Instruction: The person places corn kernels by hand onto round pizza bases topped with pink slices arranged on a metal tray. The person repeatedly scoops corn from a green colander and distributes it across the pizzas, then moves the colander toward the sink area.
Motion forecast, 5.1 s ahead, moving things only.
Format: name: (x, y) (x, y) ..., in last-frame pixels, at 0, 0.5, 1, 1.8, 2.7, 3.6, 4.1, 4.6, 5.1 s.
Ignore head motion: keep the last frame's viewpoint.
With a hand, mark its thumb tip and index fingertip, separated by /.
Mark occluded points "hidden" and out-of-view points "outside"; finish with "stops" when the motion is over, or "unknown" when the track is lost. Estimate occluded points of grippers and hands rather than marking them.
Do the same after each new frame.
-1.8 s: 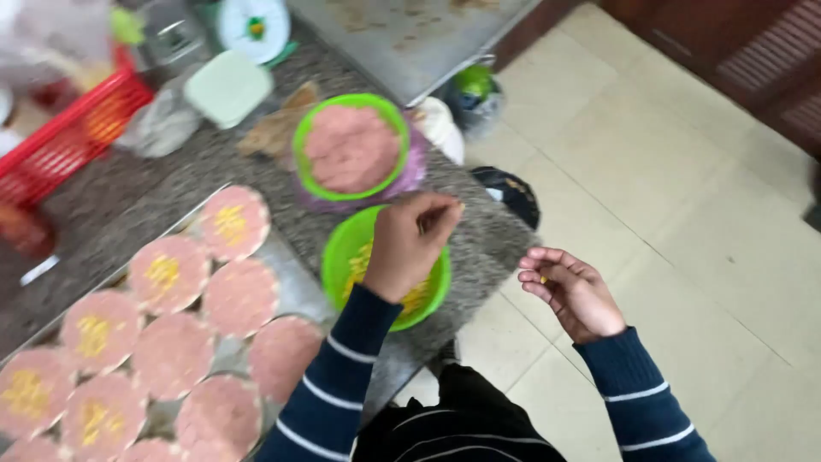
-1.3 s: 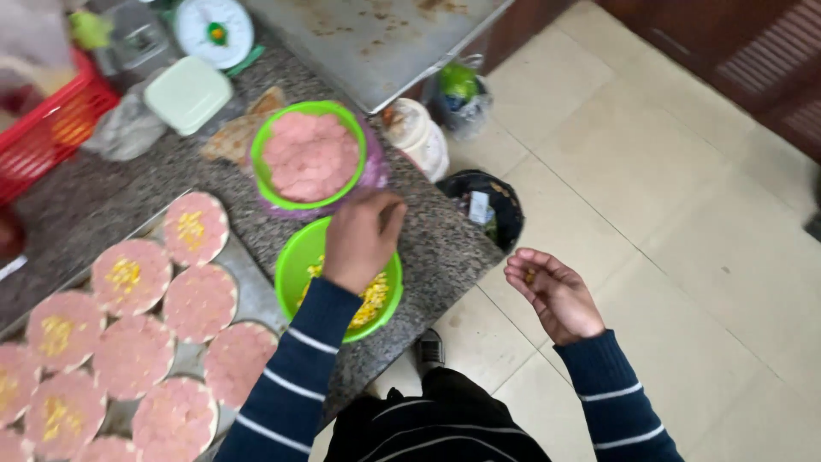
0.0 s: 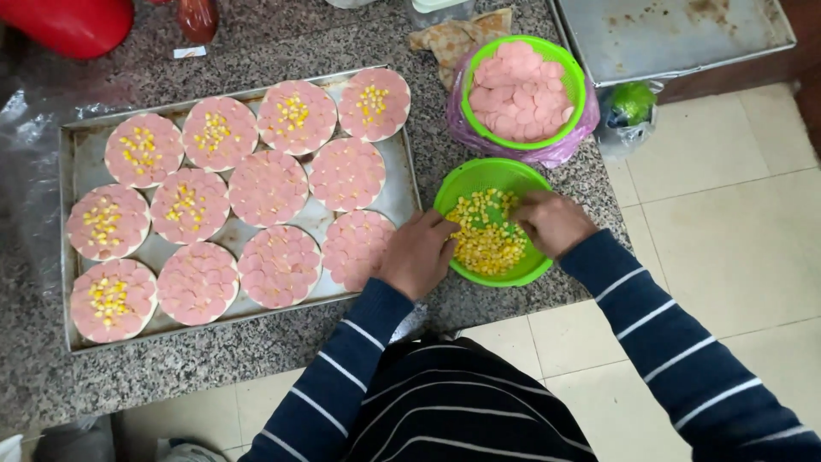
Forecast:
handful of corn kernels: hidden hidden hidden hidden (500, 217) (296, 236) (200, 200) (195, 200) (201, 202)
left hand: (455, 239)/(458, 229) (457, 243)/(460, 236) (459, 239)/(460, 231) (455, 223)/(458, 214) (429, 232)/(431, 225) (277, 237)/(279, 228) (177, 216)/(175, 214) (183, 200)/(188, 197) (160, 206)/(175, 205)
right hand: (515, 222)/(507, 221) (513, 229)/(524, 222) (510, 230)/(519, 231) (701, 197)/(692, 193) (501, 208)/(498, 217) (285, 221)/(292, 244) (216, 185)/(227, 194) (193, 189)/(192, 195) (213, 182)/(222, 194)

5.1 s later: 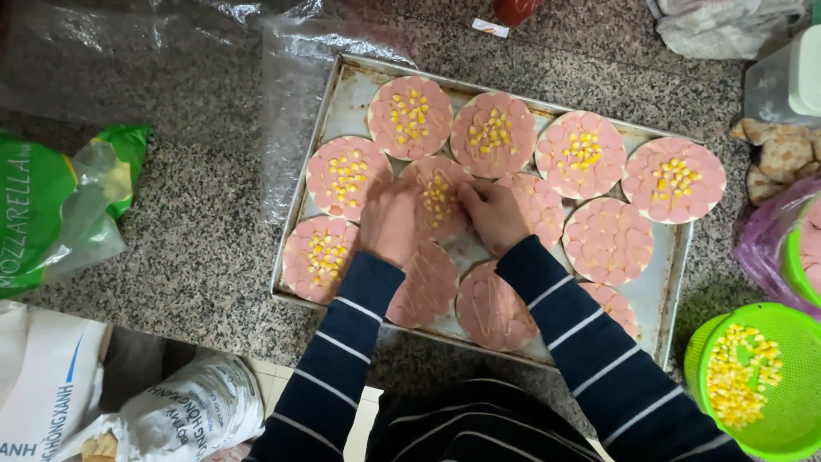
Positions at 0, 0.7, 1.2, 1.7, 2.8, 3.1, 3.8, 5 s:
handful of corn kernels: hidden hidden hidden hidden (802, 387) (758, 366) (532, 330) (415, 281)
left hand: (420, 197)/(425, 198) (419, 200)/(423, 196) (490, 242)/(494, 232) (711, 369)/(691, 331) (710, 385)/(696, 351) (688, 374)/(674, 341) (529, 335)/(521, 304) (399, 274)/(412, 268)
right hand: (459, 185)/(454, 196) (458, 187)/(455, 188) (603, 229)/(582, 238) (737, 351)/(723, 338) (791, 353)/(756, 357) (746, 341)/(725, 339) (516, 288)/(502, 298) (437, 258)/(427, 251)

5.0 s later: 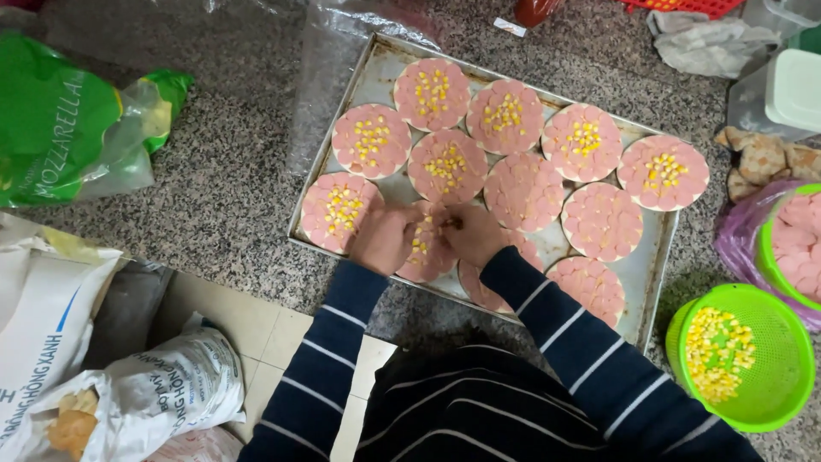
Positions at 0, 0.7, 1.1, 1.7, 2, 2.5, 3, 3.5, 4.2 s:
left hand: (411, 226)/(423, 223) (407, 233)/(419, 225) (401, 238)/(415, 228) (399, 250)/(416, 238) (399, 249)/(417, 239) (404, 259)/(413, 249) (416, 263)/(424, 254) (427, 251)/(440, 235) (689, 347)/(671, 299)
right hand: (445, 223)/(435, 217) (434, 224)/(430, 213) (436, 218)/(429, 212) (443, 219)/(438, 208) (449, 219)/(446, 210) (436, 232)/(427, 228) (450, 226)/(440, 219) (544, 246)/(528, 253) (671, 311)/(676, 296)

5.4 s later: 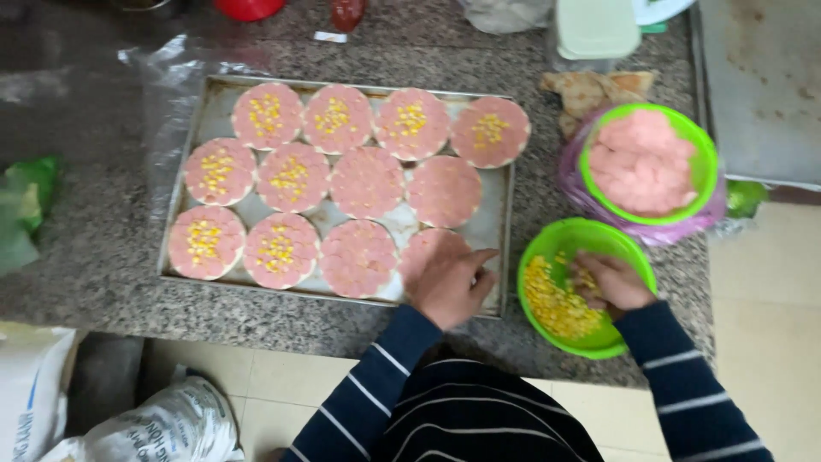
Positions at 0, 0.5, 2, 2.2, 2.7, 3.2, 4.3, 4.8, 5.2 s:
handful of corn kernels: (584, 278) (423, 209) (371, 174) stops
left hand: (492, 274)/(495, 252) (421, 221)/(420, 181) (351, 176)/(359, 174) (350, 176)/(358, 175) (347, 168)/(357, 164) (350, 175)/(363, 167) (351, 186)/(354, 180) stops
right hand: (574, 254)/(572, 268) (414, 175)/(401, 192) (385, 176)/(384, 166) (384, 178)/(383, 170) (389, 174)/(386, 167) (394, 167)/(387, 163) (394, 172)/(392, 166) (377, 186)/(373, 179) (378, 190)/(374, 187)

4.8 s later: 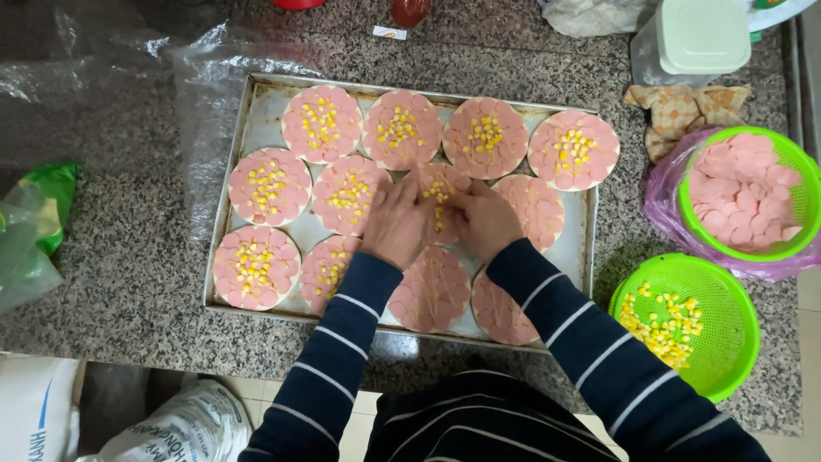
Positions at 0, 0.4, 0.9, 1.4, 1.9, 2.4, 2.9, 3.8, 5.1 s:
handful of corn kernels: hidden hidden hidden hidden (642, 337) (655, 317) (669, 319) (538, 223) (526, 215)
left hand: (433, 212)/(435, 203) (427, 210)/(430, 198) (428, 213)/(431, 192) (498, 252)/(502, 234) (617, 324)/(603, 291) (625, 327)/(610, 298) (627, 311)/(617, 288) (552, 226)/(550, 209) (523, 202)/(530, 197)
right hand: (449, 209)/(443, 200) (452, 215)/(445, 210) (492, 210)/(485, 201) (640, 261)/(629, 252) (618, 340)/(640, 325) (661, 297)/(645, 319) (669, 310)/(651, 309) (543, 205)/(532, 213) (546, 196)/(534, 195)

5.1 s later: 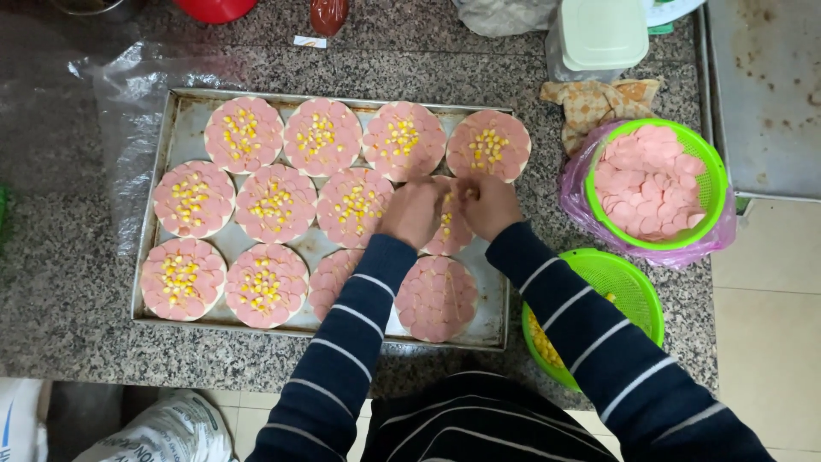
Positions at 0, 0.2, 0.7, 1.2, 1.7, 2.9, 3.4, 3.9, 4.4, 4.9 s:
left hand: (439, 201)/(448, 195) (431, 204)/(439, 199) (418, 225)/(433, 217) (431, 223)/(443, 218) (429, 217)/(441, 210) (438, 191)/(437, 192) (405, 209)/(414, 204) (526, 309)/(516, 276) (526, 313)/(519, 288) (526, 339)/(514, 308)
right hand: (464, 194)/(455, 193) (465, 201)/(459, 195) (467, 207)/(459, 202) (455, 203)/(452, 195) (471, 199)/(462, 190) (463, 202)/(465, 198) (499, 208)/(492, 206) (568, 307)/(569, 301) (530, 316)/(538, 328) (587, 284)/(573, 304)

